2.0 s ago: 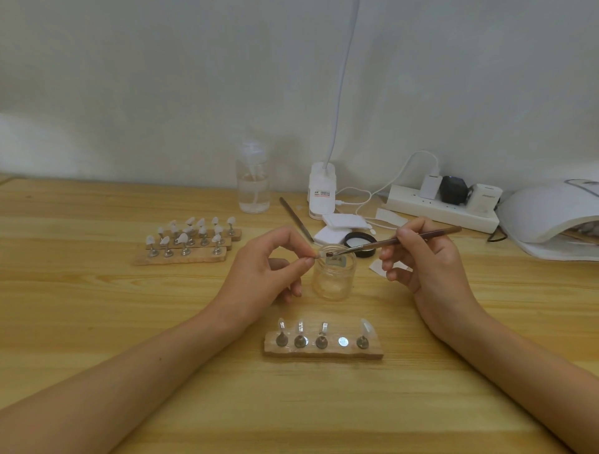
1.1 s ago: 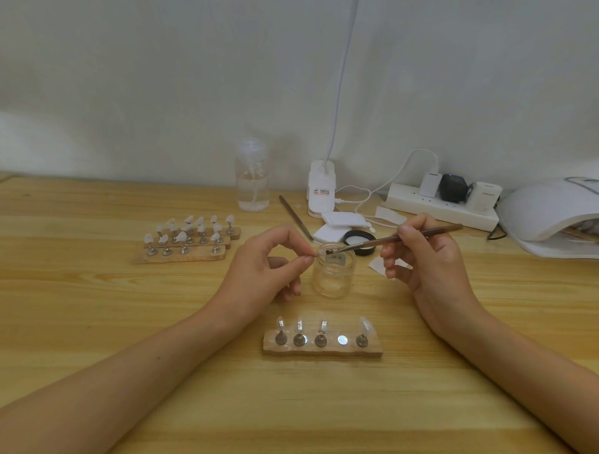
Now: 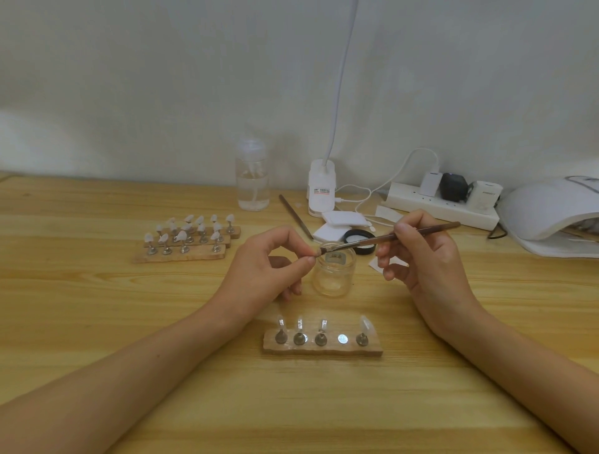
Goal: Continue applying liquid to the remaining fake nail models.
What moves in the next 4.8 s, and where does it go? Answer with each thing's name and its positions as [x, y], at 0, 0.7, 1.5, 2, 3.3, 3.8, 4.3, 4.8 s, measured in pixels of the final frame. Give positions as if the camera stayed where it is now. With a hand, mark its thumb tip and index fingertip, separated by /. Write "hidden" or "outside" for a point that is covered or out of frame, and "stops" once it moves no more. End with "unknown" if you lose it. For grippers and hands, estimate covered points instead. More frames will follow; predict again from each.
brown-handled nail brush: [390, 237] [393, 240] [389, 238] [396, 236] [415, 236] [431, 243] [410, 233] [384, 240]
right hand: [396, 223]/[395, 234] [398, 224]/[397, 235] [398, 222]/[395, 235] [399, 223]/[398, 233] [419, 221]/[418, 233] [429, 235]/[429, 234] [419, 219]/[418, 233] [397, 223]/[391, 238]

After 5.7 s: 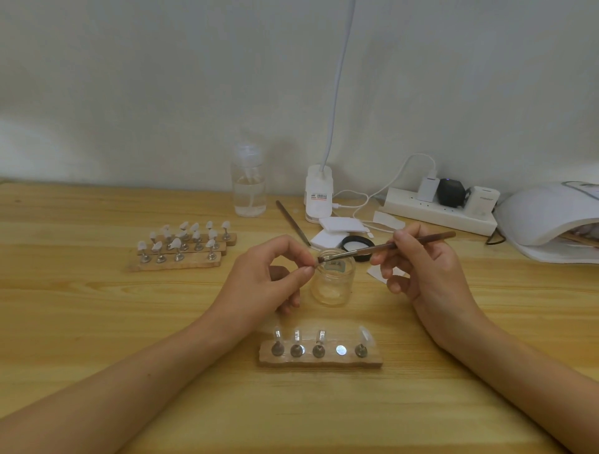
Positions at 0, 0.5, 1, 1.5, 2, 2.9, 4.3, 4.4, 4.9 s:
brown-handled nail brush: [387, 247] [389, 245] [395, 245] [428, 242] [452, 248] [434, 251] [431, 248] [430, 242] [374, 245]
clear fake nail on metal peg: [317, 267] [317, 265] [318, 265] [317, 265] [316, 263] [347, 350] hidden hidden [339, 345]
frosted fake nail on metal peg: [362, 345] [362, 345] [362, 345] [362, 345] [362, 345] [362, 345] [369, 348] [371, 347] [298, 232]
left hand: [312, 270]/[313, 268] [312, 270]/[311, 268] [313, 270]/[312, 268] [313, 269]/[311, 269] [310, 268]/[310, 266] [352, 355]/[358, 349] [369, 342]/[371, 347] [372, 345]/[376, 350] [310, 243]/[306, 242]
right hand: [397, 230]/[393, 244] [400, 227]/[397, 242] [403, 228]/[401, 242] [437, 226]/[442, 241] [449, 239]/[446, 237] [436, 235]/[433, 240] [437, 232]/[431, 238] [435, 224]/[434, 236] [366, 231]/[370, 242]

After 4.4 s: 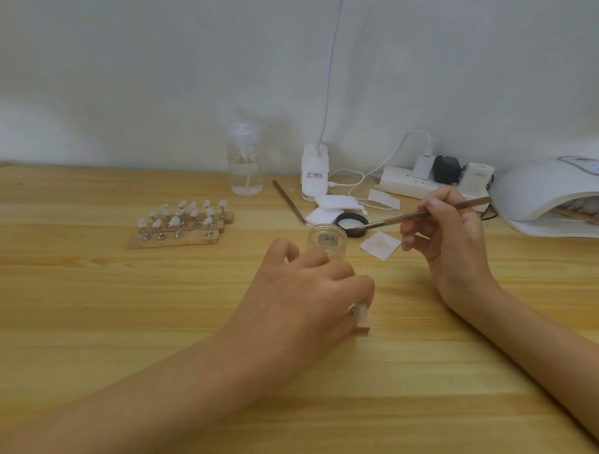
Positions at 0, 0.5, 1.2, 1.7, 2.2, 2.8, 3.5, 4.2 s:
brown-handled nail brush: [418, 215] [364, 219] [389, 221] [378, 219] [384, 218] [382, 215] [376, 219] [383, 217]
frosted fake nail on metal peg: [359, 313] [291, 207] [305, 231] [309, 234] stops
left hand: [359, 309]/[363, 314] [302, 217]/[298, 217] [302, 238]/[299, 232] [307, 241]/[305, 237] stops
right hand: [424, 198]/[422, 210] [357, 206]/[361, 217] [396, 204]/[389, 219] [390, 202]/[384, 215] [391, 201]/[389, 214] [392, 198]/[387, 212] [386, 201]/[381, 216] [390, 201]/[389, 213]

